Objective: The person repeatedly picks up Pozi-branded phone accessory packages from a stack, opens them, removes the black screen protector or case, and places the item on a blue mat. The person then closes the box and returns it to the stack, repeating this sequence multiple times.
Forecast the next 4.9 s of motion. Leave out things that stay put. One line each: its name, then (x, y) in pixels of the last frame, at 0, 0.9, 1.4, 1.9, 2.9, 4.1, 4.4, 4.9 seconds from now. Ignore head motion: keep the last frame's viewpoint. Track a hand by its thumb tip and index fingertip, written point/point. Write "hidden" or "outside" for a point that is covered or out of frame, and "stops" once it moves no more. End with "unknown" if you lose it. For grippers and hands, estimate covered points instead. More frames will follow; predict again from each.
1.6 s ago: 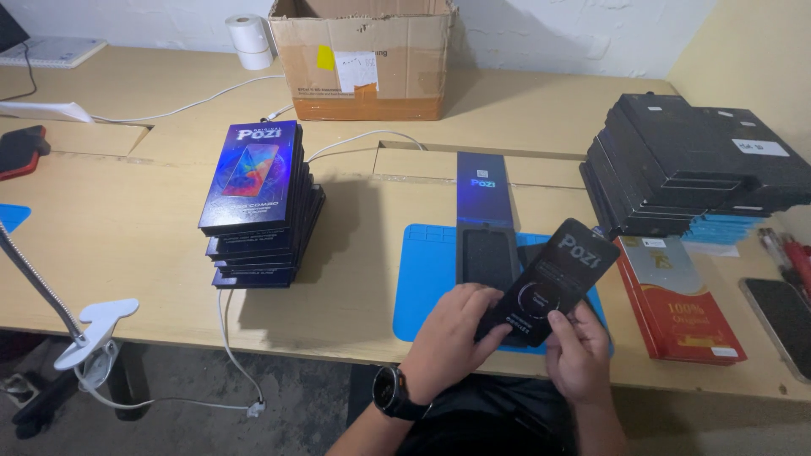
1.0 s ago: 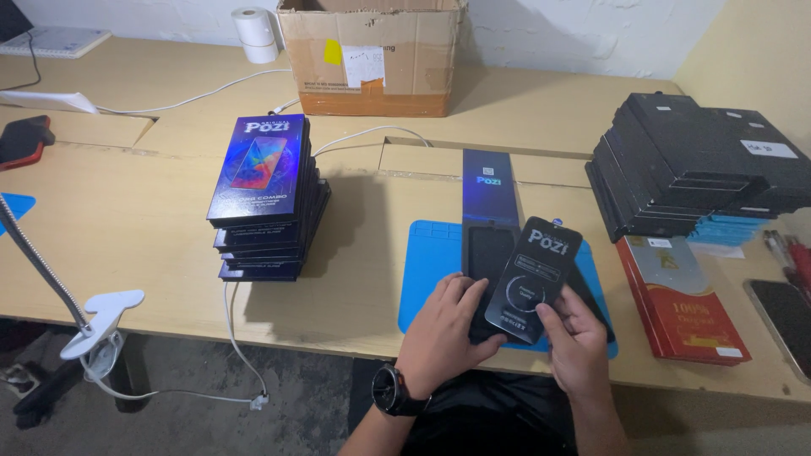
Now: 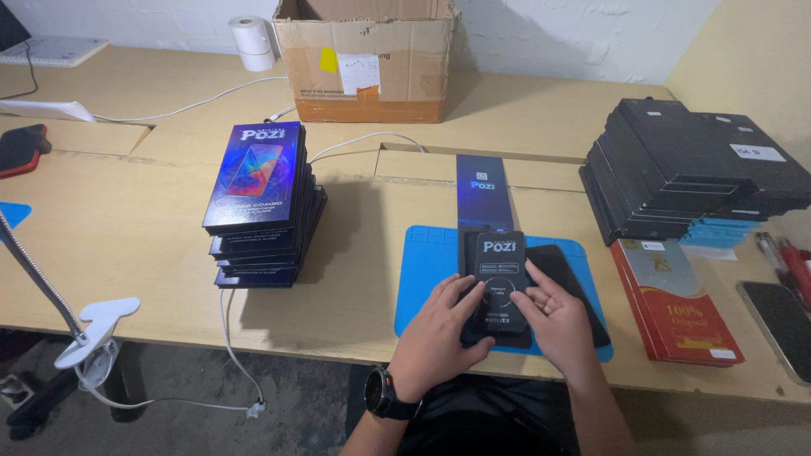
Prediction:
purple Pozi box: (487, 233) (484, 235) (486, 234) (492, 235) (493, 241) (495, 248) (498, 260) (496, 288)
black foam sheet: (568, 286) (568, 286) (568, 286) (576, 293) (504, 280) (498, 286) (497, 285) hidden
left hand: (492, 341)/(484, 285) (496, 340)/(484, 297) (498, 341)/(483, 298) (499, 343)/(484, 301) (494, 336)/(495, 310) (497, 342)/(487, 313) (486, 327)/(476, 305) (473, 316)/(467, 293)
right hand: (514, 296)/(528, 261) (494, 301)/(510, 269) (506, 278)/(513, 259) (555, 266)/(530, 237) (497, 238)/(486, 220) (531, 220)/(524, 200) (541, 228)/(525, 225) (520, 251)/(514, 238)

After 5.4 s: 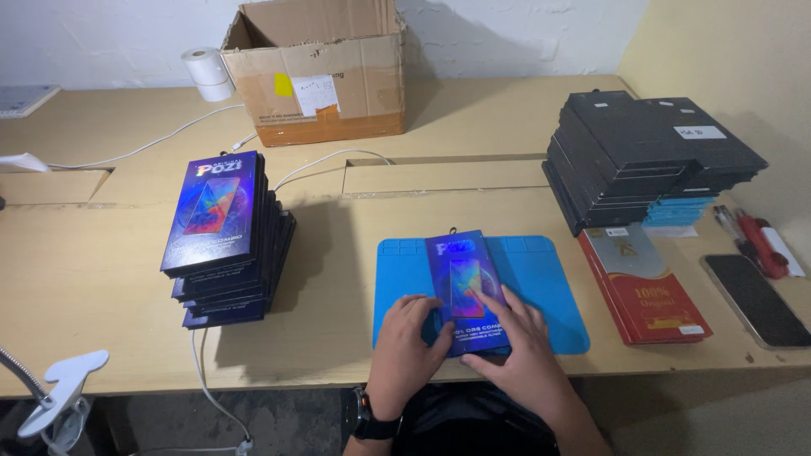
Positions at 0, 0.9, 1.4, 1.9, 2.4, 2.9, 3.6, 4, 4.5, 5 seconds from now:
purple Pozi box: (466, 291) (525, 279) (649, 263) (687, 269) (644, 268) (686, 311) stops
purple Pozi box: (213, 212) (213, 212) (213, 212) (213, 212) (213, 212) (213, 212) (279, 206) (259, 231) (259, 221) (256, 246)
left hand: (452, 323)/(442, 306) (474, 355)/(477, 321) (467, 347)/(469, 323) (462, 348)/(462, 325) (454, 340)/(454, 329) (379, 312)/(380, 308) (330, 246)/(278, 235) (307, 277)/(253, 268) (309, 264)/(242, 247) (309, 286)/(254, 271)
right hand: (464, 359)/(473, 294) (498, 364)/(520, 301) (604, 364)/(639, 298) (639, 343)/(679, 291) (621, 351)/(659, 281) (578, 378)/(574, 364) (560, 357)/(552, 348) (545, 358)/(538, 352) stops

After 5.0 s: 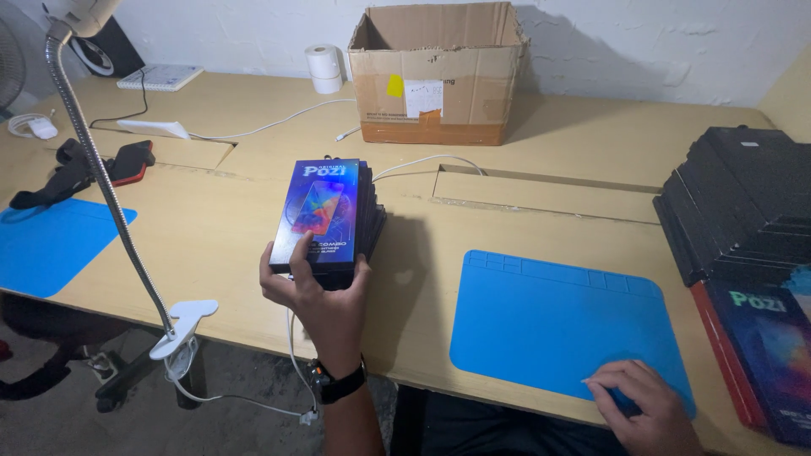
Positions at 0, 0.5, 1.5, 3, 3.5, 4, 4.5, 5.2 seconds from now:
purple Pozi box: (318, 214) (450, 262) (558, 315) (556, 310) (556, 313) (555, 312) (554, 282) (555, 272)
black foam sheet: hidden hidden hidden hidden (545, 363) (545, 363) (545, 363) (547, 319)
left hand: (358, 260)/(311, 236) (467, 334)/(437, 303) (539, 377)/(537, 349) (537, 368)/(516, 308) (536, 367)/(524, 333) (533, 369)/(533, 332) (534, 371)/(534, 344) (535, 370)/(534, 345)
right hand: (591, 389)/(585, 385) (589, 383)/(584, 361) (563, 388)/(575, 324) (576, 367)/(575, 320) (592, 361)/(605, 332) (597, 262)/(598, 277) (624, 244)/(591, 240) (563, 283)/(547, 279)

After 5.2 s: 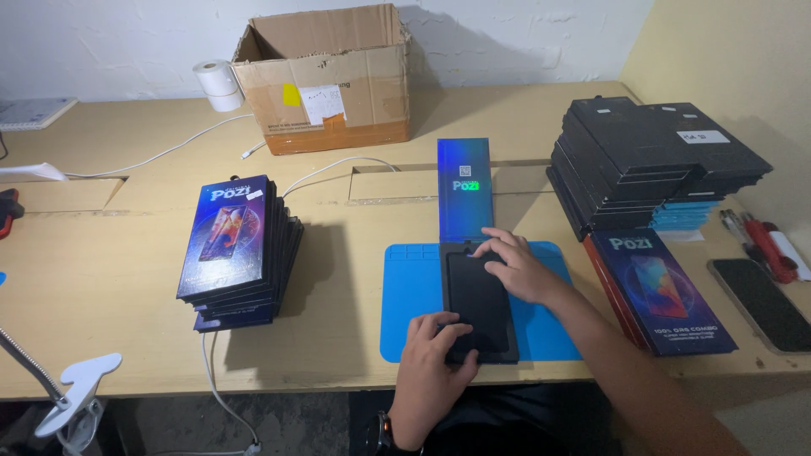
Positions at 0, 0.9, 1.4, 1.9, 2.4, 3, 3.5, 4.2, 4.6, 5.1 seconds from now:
black foam sheet: (478, 301) (535, 286) (515, 286) stops
phone screen with Pozi film: hidden (478, 304) (479, 303) (479, 304) (483, 299) (471, 288) (466, 287) (455, 289) (457, 284) (485, 314)
left hand: (475, 352)/(471, 329) (478, 355)/(475, 333) (484, 357)/(476, 338) (485, 359)/(477, 338) (482, 359)/(441, 293) (456, 338)/(453, 324) (452, 338)/(435, 304) (443, 337)/(437, 322) (441, 338)/(435, 330) (449, 353)/(427, 360)
right hand: (489, 264)/(476, 263) (541, 248)/(521, 232) (501, 264)/(491, 261) (484, 266)/(486, 261) (500, 245)/(499, 241) (511, 245)/(500, 236) (502, 244)/(501, 241) (487, 291)/(485, 292) (508, 380)/(510, 373) (565, 331)/(565, 333)

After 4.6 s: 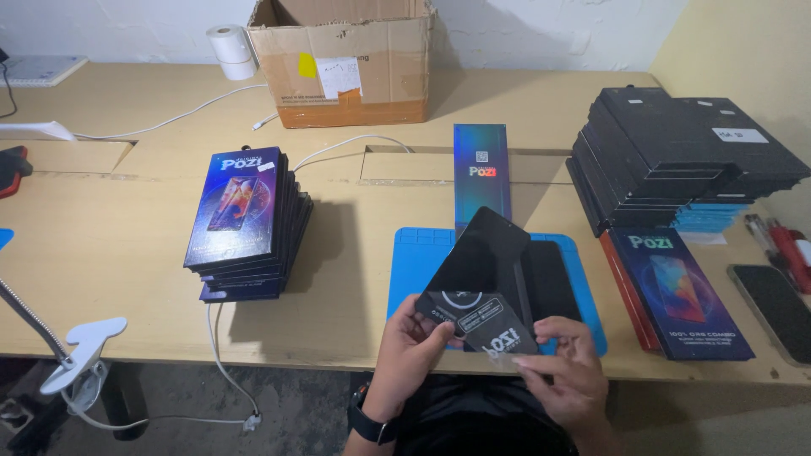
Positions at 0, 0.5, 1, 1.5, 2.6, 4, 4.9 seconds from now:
phone screen with Pozi film: (474, 267) (501, 299) (481, 282) (480, 284) (490, 300) (481, 333) (499, 342)
left hand: (453, 320)/(448, 312) (460, 336)/(437, 341) (424, 310)/(418, 265) (418, 307)/(416, 264) (430, 311)/(431, 275) (423, 305)/(428, 320) (441, 317)/(451, 336)
right hand: (518, 367)/(521, 361) (579, 323)/(580, 324) (548, 333)/(539, 333) (542, 339)/(536, 338) (559, 323)/(553, 313) (555, 339)/(546, 330) (573, 325)/(562, 322)

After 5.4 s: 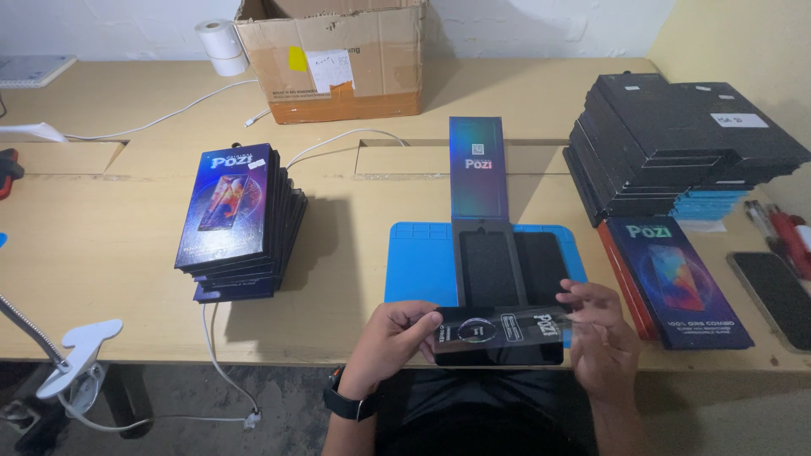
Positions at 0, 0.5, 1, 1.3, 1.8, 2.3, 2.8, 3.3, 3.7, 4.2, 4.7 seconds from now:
phone screen with Pozi film: (498, 336) (494, 320) (478, 284) (484, 285) (478, 283) (497, 293) (529, 286) (477, 274) (490, 279) (501, 286) (498, 285)
left hand: (441, 316)/(439, 337) (433, 308)/(433, 323) (429, 306)/(432, 310) (430, 309)/(431, 314) (425, 308)/(430, 310) (442, 328)/(442, 316) (517, 346)/(511, 294) (468, 313)/(474, 276) (477, 319)/(487, 282) (489, 329)/(511, 298) (487, 327)/(500, 285)
right hand: (577, 321)/(571, 319) (582, 322)/(576, 322) (443, 384)/(442, 306) (483, 360)/(482, 290) (535, 325)/(540, 274) (510, 314)/(501, 303) (531, 326)/(530, 289) (510, 314)/(503, 286) (510, 312)/(512, 294) (507, 312)/(512, 305) (507, 314)/(505, 309)

